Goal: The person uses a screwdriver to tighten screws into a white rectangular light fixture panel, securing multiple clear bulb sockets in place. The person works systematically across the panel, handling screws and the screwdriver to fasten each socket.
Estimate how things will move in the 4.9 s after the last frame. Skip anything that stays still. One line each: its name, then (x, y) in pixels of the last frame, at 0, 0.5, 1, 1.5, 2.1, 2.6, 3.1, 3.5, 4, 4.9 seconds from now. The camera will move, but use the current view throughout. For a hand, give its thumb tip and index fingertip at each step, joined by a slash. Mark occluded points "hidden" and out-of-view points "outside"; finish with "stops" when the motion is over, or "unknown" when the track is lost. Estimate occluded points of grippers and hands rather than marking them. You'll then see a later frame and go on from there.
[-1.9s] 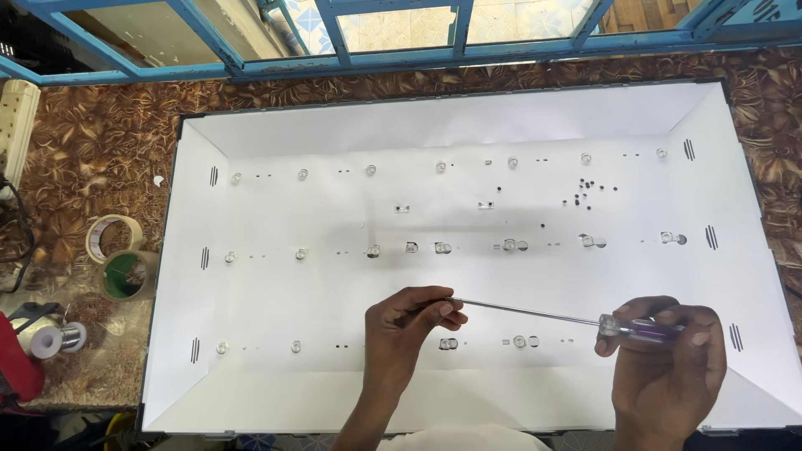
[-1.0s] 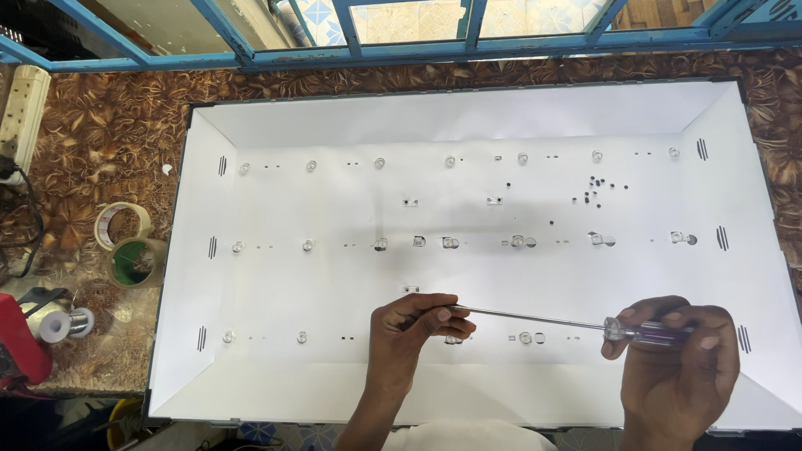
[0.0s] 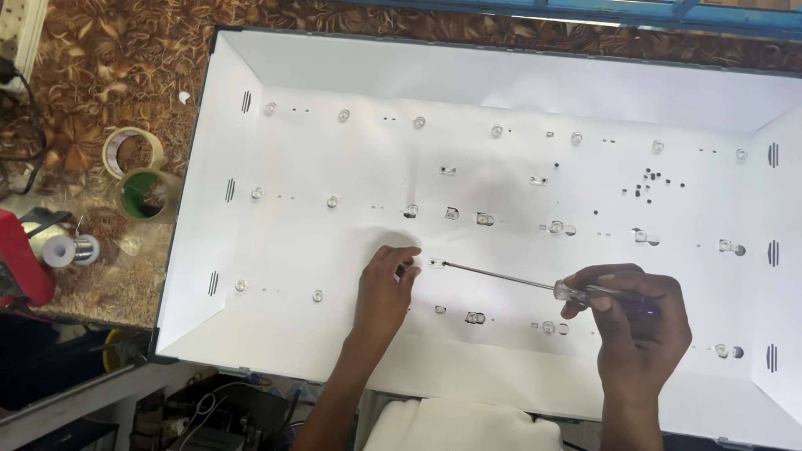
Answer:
screwdriver with clear purple handle: (551, 288) (546, 276) (552, 278) (551, 279) (557, 279) (561, 280) (557, 279) (547, 281) (471, 266) (439, 257)
small clear plastic socket piece: (416, 262) (422, 283) (423, 286) (424, 285) (425, 281) (436, 272) (436, 263) (436, 263) (425, 263) (423, 263)
tiny black screw: (445, 263) (449, 257) (453, 259) (453, 259) (460, 258) (462, 257) (457, 258) (448, 260) (405, 258) (390, 259)
left hand: (411, 270)/(420, 253) (418, 286)/(427, 281) (418, 290)/(430, 268) (417, 289)/(428, 277) (419, 278)/(426, 264) (430, 272)/(436, 272) (430, 263)/(433, 265) stops
right hand: (597, 292)/(607, 288) (591, 270)/(604, 266) (600, 276)/(613, 274) (597, 275)/(610, 272) (603, 277)/(616, 273) (609, 276)/(620, 274) (603, 276)/(617, 274) (594, 278)/(605, 276) (495, 260)/(500, 251) (454, 251)/(455, 240)

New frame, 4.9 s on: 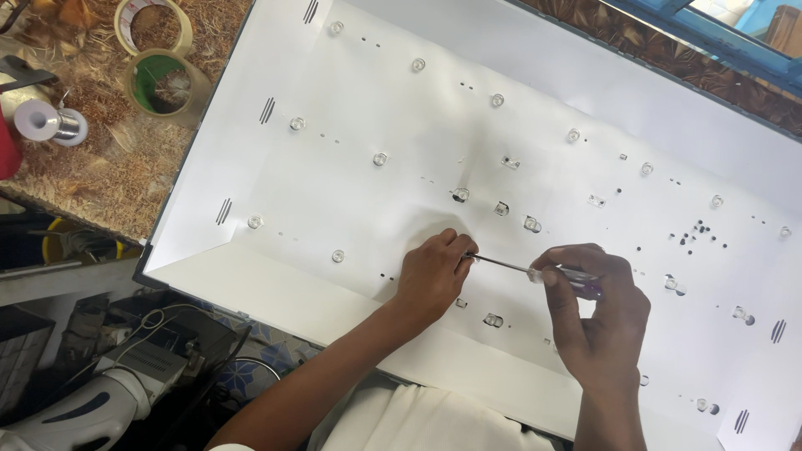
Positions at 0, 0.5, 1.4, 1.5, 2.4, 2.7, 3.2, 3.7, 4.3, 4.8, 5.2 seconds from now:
screwdriver with clear purple handle: (533, 272) (529, 278) (527, 271) (523, 273) (512, 281) (512, 273) (515, 275) (508, 268) (514, 267) (511, 269) (517, 281)
right hand: (551, 269)/(562, 260) (545, 300)/(534, 283) (555, 278)/(547, 273) (547, 278)/(551, 279) (560, 315)/(520, 292) (554, 299)/(517, 281) (597, 309)/(524, 294) (548, 296)/(513, 269) (582, 288)/(526, 260) (566, 296)/(529, 272) (578, 332)/(530, 281)

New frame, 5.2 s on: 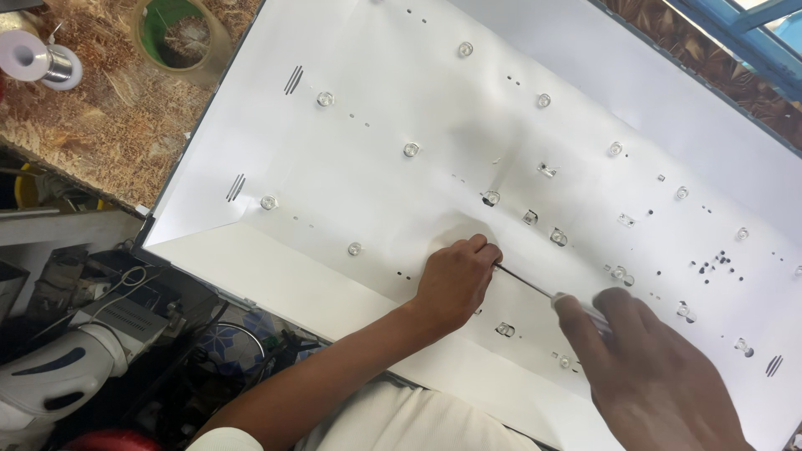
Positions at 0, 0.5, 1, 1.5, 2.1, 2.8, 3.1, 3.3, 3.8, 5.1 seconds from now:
screwdriver with clear purple handle: (554, 298) (558, 297) (550, 284) (583, 297) (668, 351) (619, 320) (603, 320) (582, 318) (550, 304) (584, 305)
small clear plastic socket piece: hidden hidden hidden (496, 259) (473, 255) (473, 253) (473, 253) (472, 253) (470, 254) hidden
tiny black screw: hidden hidden hidden hidden (567, 283) (525, 269) (527, 270) (524, 272) (509, 272) (510, 271)
left hand: (477, 266)/(489, 268) (484, 265)/(492, 266) (490, 264)/(495, 264) (494, 263)/(500, 260) (466, 258)/(474, 255) (468, 255)/(476, 251) (465, 256)/(475, 251) (465, 256)/(474, 252) (461, 255)/(472, 251) (479, 266)/(497, 254)
right hand: (613, 359)/(570, 301) (561, 311)/(596, 322) (550, 339)/(567, 276) (584, 317)/(591, 292) (699, 378)/(725, 363) (643, 337)/(657, 327) (619, 341)/(630, 337) (587, 334)/(608, 342) (599, 344)/(563, 332) (619, 345)/(605, 319)

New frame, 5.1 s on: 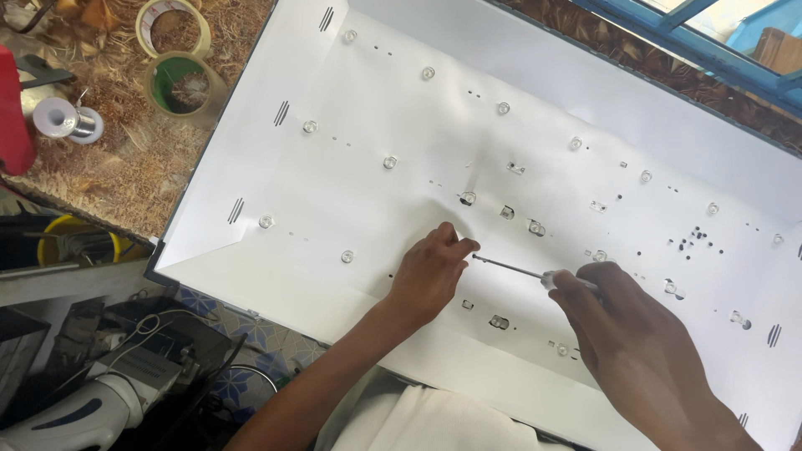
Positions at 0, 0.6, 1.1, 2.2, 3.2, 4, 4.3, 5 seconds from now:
screwdriver with clear purple handle: (543, 277) (527, 281) (529, 285) (532, 283) (539, 294) (527, 308) (531, 305) (528, 298)
right hand: (580, 310)/(560, 285) (585, 314)/(537, 290) (520, 300)/(561, 297) (582, 321)/(536, 292) (560, 335)/(559, 294) (557, 354)/(540, 332) (531, 345)/(543, 324) (525, 349)/(535, 317)

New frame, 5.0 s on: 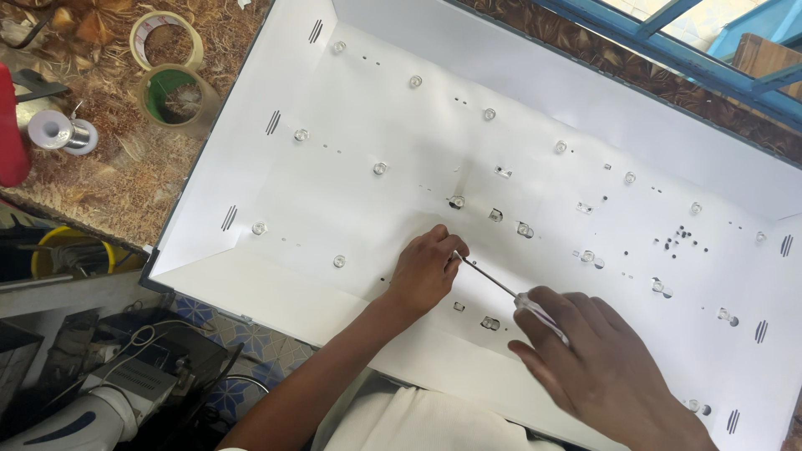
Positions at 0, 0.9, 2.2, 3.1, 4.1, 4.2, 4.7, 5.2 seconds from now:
screwdriver with clear purple handle: (516, 297) (537, 302) (523, 310) (528, 327) (517, 308) (517, 309) (538, 310) (586, 321)
tiny black screw: (464, 258) (471, 260) (465, 259) (466, 258) (468, 261) (468, 261) (469, 260) (492, 261)
right hand: (515, 347)/(523, 315) (573, 338)/(557, 330) (559, 352)/(542, 336) (561, 371)/(545, 372) (547, 349)/(519, 324) (546, 346)/(522, 324) (563, 341)/(558, 325) (631, 350)/(625, 337)

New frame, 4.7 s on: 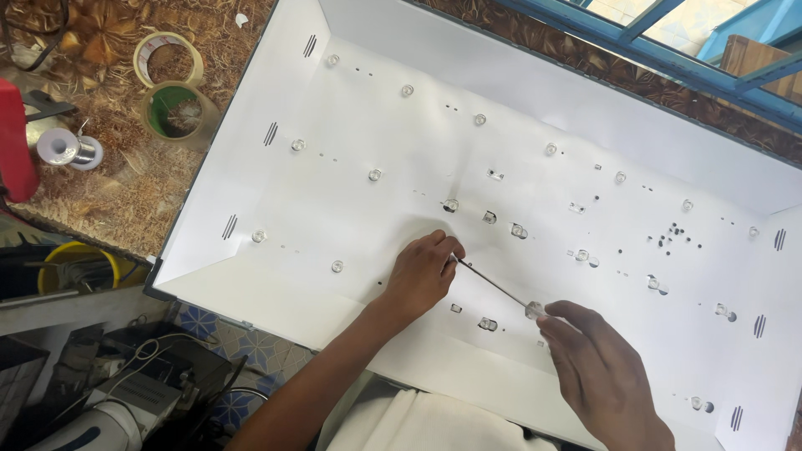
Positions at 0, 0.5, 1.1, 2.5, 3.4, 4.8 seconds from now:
screwdriver with clear purple handle: (528, 307) (575, 317) (606, 328) (599, 324) (599, 307) (598, 331)
small clear plastic socket piece: (454, 257) (452, 258) (445, 265) (471, 264) stops
tiny black screw: (460, 261) (482, 261) (505, 268) (499, 265) (494, 252) (465, 279)
left hand: (445, 260)/(458, 258) (446, 260)/(460, 262) (424, 268)/(437, 256) (464, 262)/(467, 264) (481, 319)/(475, 285) (459, 276)/(468, 281)
right hand: (553, 337)/(546, 320) (619, 343)/(613, 331) (652, 354)/(650, 345) (644, 349)/(644, 340) (647, 327)/(653, 320) (655, 357)/(654, 342)

